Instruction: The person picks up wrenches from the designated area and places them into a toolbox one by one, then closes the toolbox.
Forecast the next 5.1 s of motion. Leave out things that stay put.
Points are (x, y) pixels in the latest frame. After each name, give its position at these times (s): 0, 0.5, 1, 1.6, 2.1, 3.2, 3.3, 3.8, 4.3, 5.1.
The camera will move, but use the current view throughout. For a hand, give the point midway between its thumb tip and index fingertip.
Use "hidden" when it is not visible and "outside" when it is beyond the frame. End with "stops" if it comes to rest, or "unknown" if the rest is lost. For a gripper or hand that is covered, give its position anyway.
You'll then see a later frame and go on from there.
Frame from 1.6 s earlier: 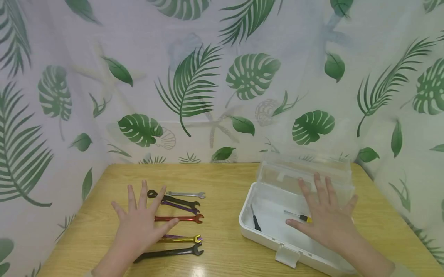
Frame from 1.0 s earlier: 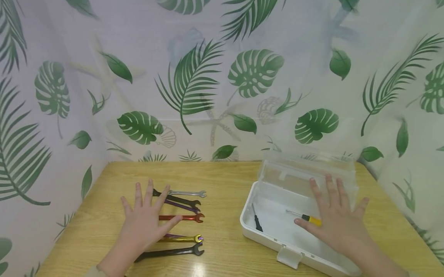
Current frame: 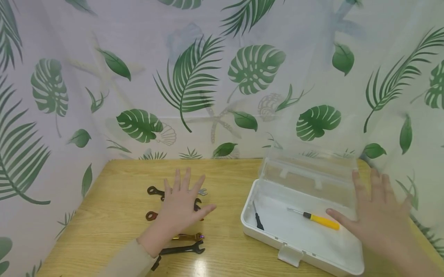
white toolbox with clear lid: (303, 209) (303, 209) (303, 209) (305, 210) (304, 210) (288, 207) (286, 207) (277, 204) (271, 203) (266, 203)
left hand: (218, 186) (243, 185) (259, 192) (263, 195) (263, 198) (250, 206) unknown
right hand: (337, 184) (363, 190) (363, 207) (342, 216) (340, 229) (326, 213) (324, 211) (314, 206) (307, 201) (303, 200)

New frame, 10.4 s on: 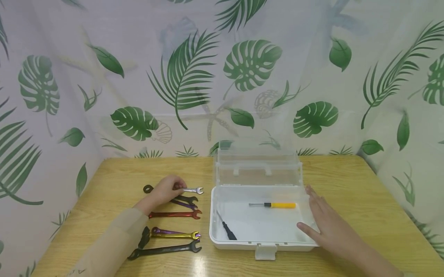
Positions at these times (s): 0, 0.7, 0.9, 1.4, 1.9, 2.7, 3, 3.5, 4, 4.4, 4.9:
small silver wrench: (185, 189) (184, 189) (184, 188) (183, 186) (181, 178) (191, 174) (204, 176) (223, 184) (237, 187) (243, 190) (248, 192)
left hand: (195, 186) (194, 185) (193, 184) (192, 182) (190, 174) (199, 171) (211, 174) (227, 180) (241, 182) (248, 184) (252, 187)

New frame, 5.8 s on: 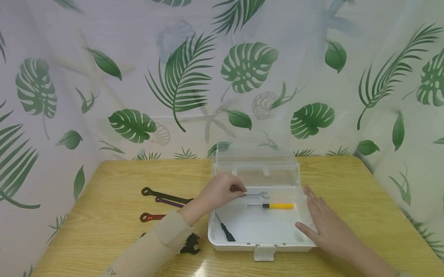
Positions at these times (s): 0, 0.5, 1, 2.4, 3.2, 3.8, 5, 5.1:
left hand: (250, 188) (248, 185) (238, 178) (196, 177) (189, 187) (189, 192) stops

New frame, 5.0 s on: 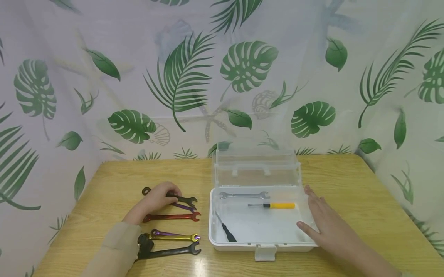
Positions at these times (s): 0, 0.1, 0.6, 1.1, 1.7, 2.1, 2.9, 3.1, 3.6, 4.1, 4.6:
black combination wrench: (171, 196) (172, 196) (169, 195) (169, 196) (168, 190) (167, 186) (178, 180) (184, 179) (201, 178) (217, 181) (235, 183)
left hand: (190, 192) (190, 192) (190, 191) (190, 191) (189, 184) (188, 180) (198, 176) (205, 175) (220, 174) (235, 177) (252, 179)

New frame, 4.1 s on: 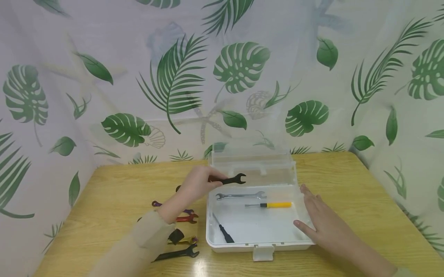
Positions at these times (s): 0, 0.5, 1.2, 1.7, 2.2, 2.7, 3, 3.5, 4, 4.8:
black combination wrench: (213, 182) (231, 183) (244, 184) (247, 187) (246, 191) (245, 191) (254, 192) stops
left hand: (231, 177) (248, 179) (260, 181) (259, 183) (258, 186) (252, 187) (256, 187) (254, 183) (246, 181) (225, 179)

